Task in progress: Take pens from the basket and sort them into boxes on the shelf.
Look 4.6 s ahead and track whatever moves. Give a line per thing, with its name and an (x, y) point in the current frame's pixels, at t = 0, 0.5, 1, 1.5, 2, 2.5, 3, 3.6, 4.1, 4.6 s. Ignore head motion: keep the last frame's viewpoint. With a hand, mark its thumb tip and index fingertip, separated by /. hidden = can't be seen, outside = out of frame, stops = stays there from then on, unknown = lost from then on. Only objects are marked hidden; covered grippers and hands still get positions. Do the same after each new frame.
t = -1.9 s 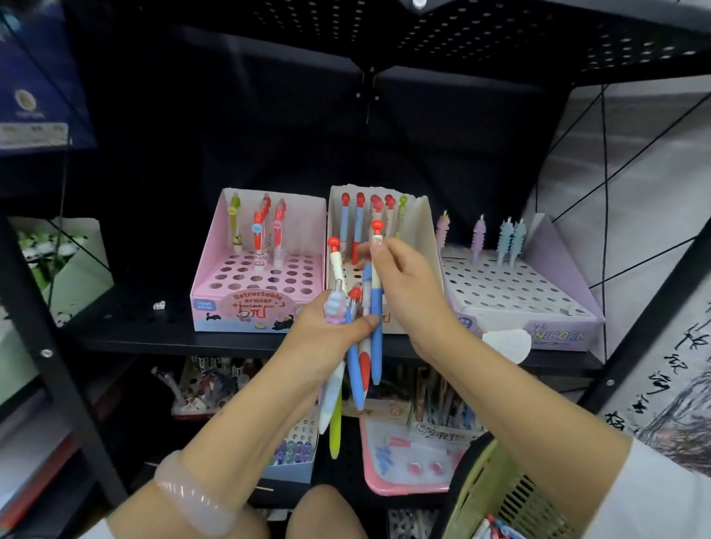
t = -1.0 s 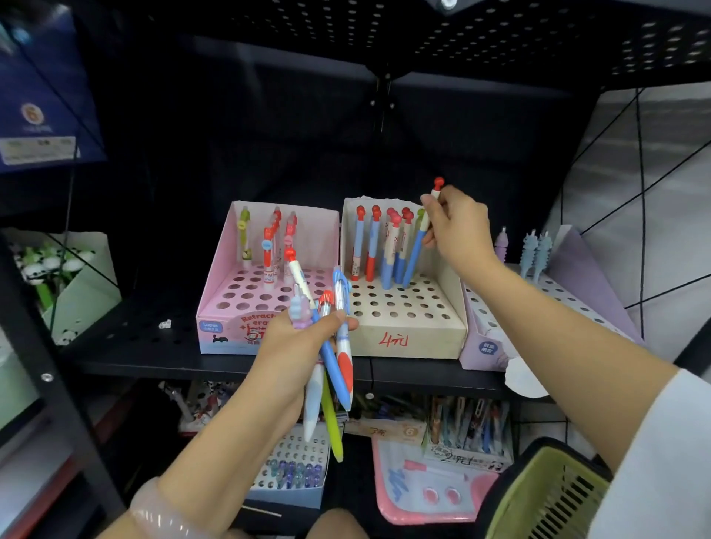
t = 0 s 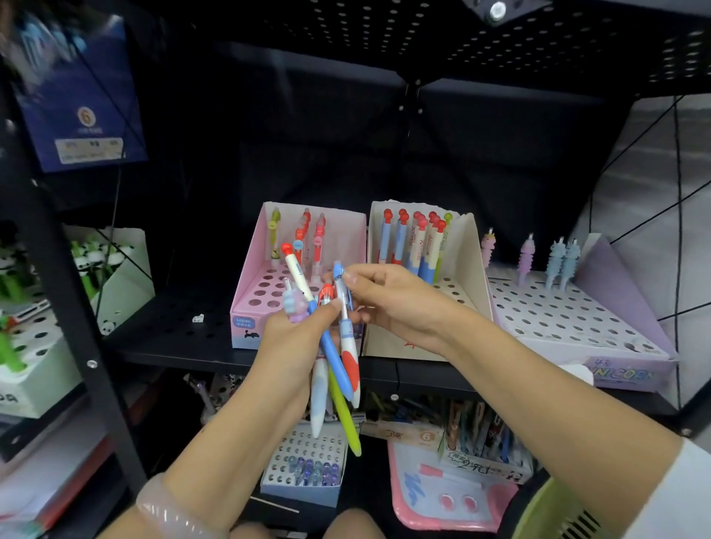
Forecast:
blue-capped retractable eraser pen: (347, 328) (344, 223) (333, 240) stops
blue and white pen with red ball top: (319, 322) (267, 292) (255, 305) (293, 301) (405, 207) (420, 256) stops
red and white retractable eraser pen: (321, 363) (275, 335) (269, 334) (299, 333) (345, 339) (364, 326) (376, 336) (347, 287) (318, 255) (296, 267)
green pen with ball top: (338, 400) (292, 375) (282, 384) (304, 379) (345, 378) (358, 361) (363, 367) (322, 367) (262, 355) (272, 336)
purple unicorn pen: (295, 317) (251, 297) (235, 304) (273, 301) (327, 302) (337, 320) (348, 325) (306, 323) (238, 329) (221, 333)
left hand: (334, 298)/(340, 304) (284, 276)/(287, 286) (273, 279)/(276, 287) (310, 277)/(309, 283) (363, 290)/(365, 293) (362, 281)/(369, 282) (379, 285)/(377, 279) (331, 283)/(339, 291) (252, 277)/(272, 288) (235, 279)/(254, 294)
right hand: (340, 274)/(322, 284) (343, 188)/(355, 194) (331, 222)/(339, 230) (271, 246)/(293, 267) (438, 155)/(421, 176) (417, 237)/(425, 248) (368, 262)/(375, 286) (363, 225)/(356, 241) (317, 220)/(321, 218) (288, 241)/(297, 232)

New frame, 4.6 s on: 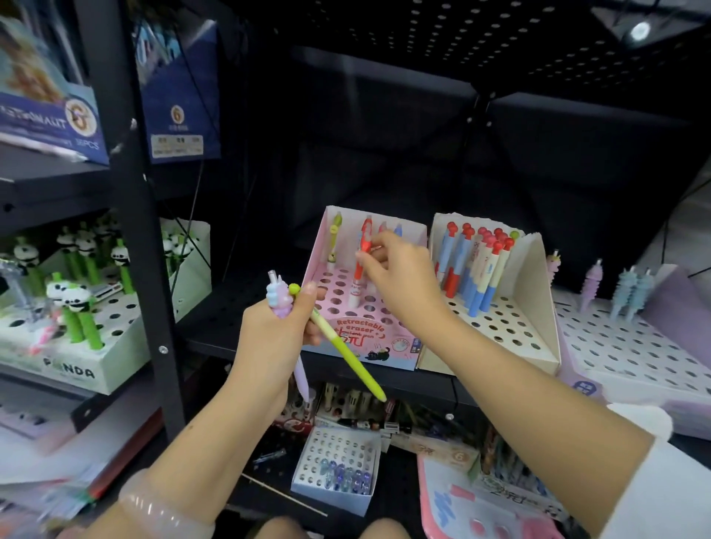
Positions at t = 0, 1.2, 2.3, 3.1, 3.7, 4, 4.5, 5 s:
green pen with ball top: (337, 341) (554, 244) (496, 267) stops
purple unicorn pen: (289, 333) (470, 317) (540, 316) (623, 288) (617, 278) (620, 277) (597, 289) (593, 290)
left hand: (307, 282)/(322, 298) (499, 288)/(510, 282) (548, 290)/(550, 280) (582, 298)/(596, 287) (593, 366)/(601, 352) (592, 369)/(600, 356) (593, 371)/(602, 355) (595, 393)/(610, 360)
right hand: (356, 248)/(362, 239) (568, 236)/(576, 244) (578, 268)/(563, 276) (682, 253)/(666, 264) (646, 241)/(645, 252) (649, 242)/(648, 256) (617, 260)/(614, 267) (645, 307)/(626, 305)

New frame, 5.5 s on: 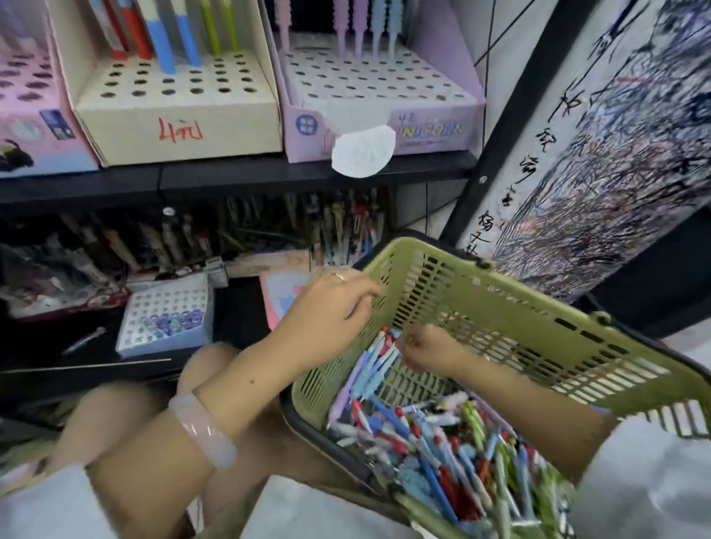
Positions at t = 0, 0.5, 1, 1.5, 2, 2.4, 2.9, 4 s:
blue unicorn pen: (375, 376) (372, 376) (369, 377) (369, 382) (422, 344) (394, 317) (293, 234) outside
blue unicorn pen: (364, 372) (360, 383) (358, 379) (359, 380) (409, 336) (374, 303) (272, 207) outside
blue and white pen with red ball top: hidden hidden hidden hidden (434, 290) (395, 233) (264, 163) outside
pink and white retractable eraser pen: hidden hidden hidden hidden (422, 297) (370, 250) (253, 181) outside
blue and white pen with red ball top: hidden hidden hidden hidden (425, 293) (382, 242) hidden hidden
purple unicorn pen: (345, 391) (345, 391) (343, 398) (343, 399) (397, 354) (331, 361) (186, 287) (205, 17)
left hand: (367, 291)/(383, 288) (366, 298)/(384, 300) (365, 298)/(384, 301) (362, 299)/(382, 302) (415, 330)/(398, 273) (405, 311)/(402, 245) (301, 234)/(321, 214) (272, 26)/(283, 25)
right hand: (401, 345)/(403, 360) (354, 352)/(360, 360) (355, 353)/(357, 363) (359, 352)/(365, 365) (402, 296)/(395, 304) (348, 241)/(344, 261) (330, 156)/(323, 96) outside

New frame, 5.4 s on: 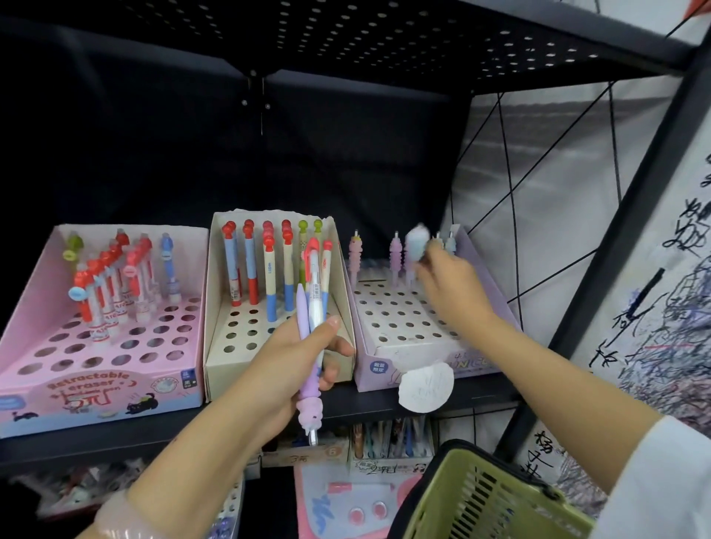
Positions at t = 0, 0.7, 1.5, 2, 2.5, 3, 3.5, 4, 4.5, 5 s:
blue unicorn pen: (417, 250) (434, 262) stops
blue and white pen with red ball top: (324, 291) (323, 294) (304, 254) (291, 274) stops
pink and white retractable eraser pen: (315, 300) (305, 305) (250, 311) (233, 308) (253, 296) (130, 277) (126, 296) stops
blue and white pen with red ball top: hidden (298, 298) (244, 303) (223, 301) (225, 295) (32, 320) (75, 319) (259, 241) (273, 279) (271, 283)
purple unicorn pen: (307, 365) (293, 369) (210, 392) (188, 392) (198, 386) outside (4, 440) (90, 412) (126, 412) (207, 377)
left hand: (337, 314)/(341, 315) (326, 321)/(333, 323) (265, 341)/(263, 351) (240, 333)/(247, 345) (247, 325)/(245, 342) (40, 346)/(59, 345) (66, 357)/(87, 360) (119, 334)/(156, 336) (156, 345)/(167, 366) (181, 325)/(217, 344)
right hand: (416, 260)/(415, 256) (427, 285)/(432, 292) (308, 227)/(310, 238) (271, 264)/(274, 277) (266, 251)/(259, 264) (131, 240)/(144, 237) (122, 270)/(125, 286) (255, 193)/(257, 209) (261, 253)/(274, 258) (249, 362)/(208, 328)

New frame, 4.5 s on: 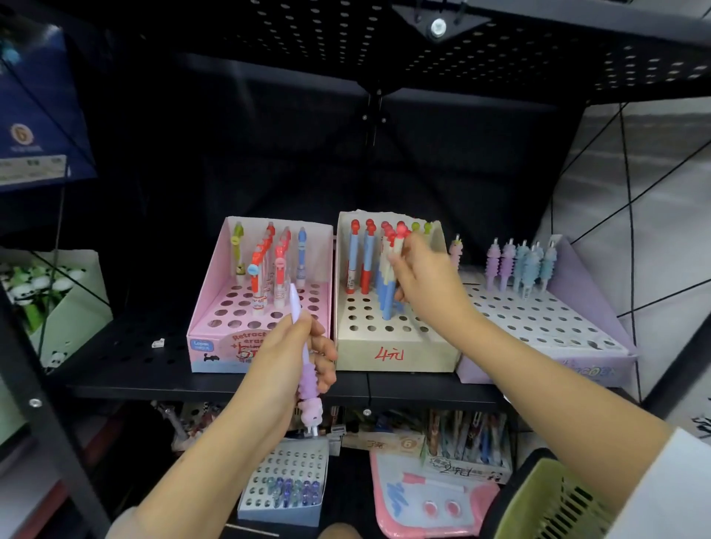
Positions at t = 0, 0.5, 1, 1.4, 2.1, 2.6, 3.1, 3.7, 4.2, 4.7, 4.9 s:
purple unicorn pen: (304, 361) (360, 343) (508, 242) (513, 255) (501, 271) stops
left hand: (310, 316)/(321, 333) (330, 302)/(359, 320) (442, 309)/(450, 303) (447, 319)/(463, 307) (451, 328)/(465, 316) (529, 485)/(548, 482) outside outside outside outside outside
right hand: (389, 248)/(396, 253) (383, 338)/(364, 304) (526, 218)/(515, 229) (514, 230)/(521, 238) (500, 266)/(503, 284) (579, 458)/(582, 480) outside outside outside outside outside

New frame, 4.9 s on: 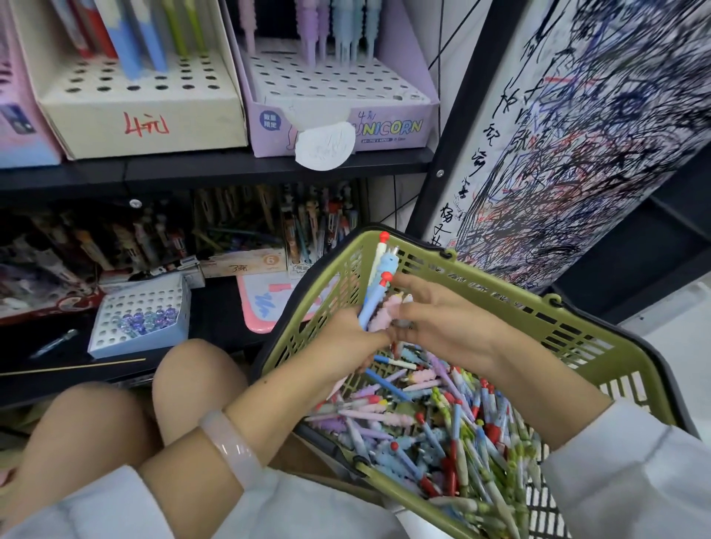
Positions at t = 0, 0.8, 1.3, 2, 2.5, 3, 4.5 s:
red and white retractable eraser pen: hidden (342, 264) (269, 200) outside outside outside outside
pink unicorn pen: (372, 333) (310, 296) (186, 251) outside outside outside outside
bunch of blue, red and white pens: (370, 306) (297, 266) (158, 217) outside outside outside (102, 53)
left hand: (394, 328)/(389, 322) (337, 270)/(338, 275) (208, 212)/(210, 223) outside outside outside (123, 33)/(136, 34)
right hand: (377, 310)/(370, 283) (371, 223)/(378, 190) (263, 214)/(247, 209) outside outside outside outside

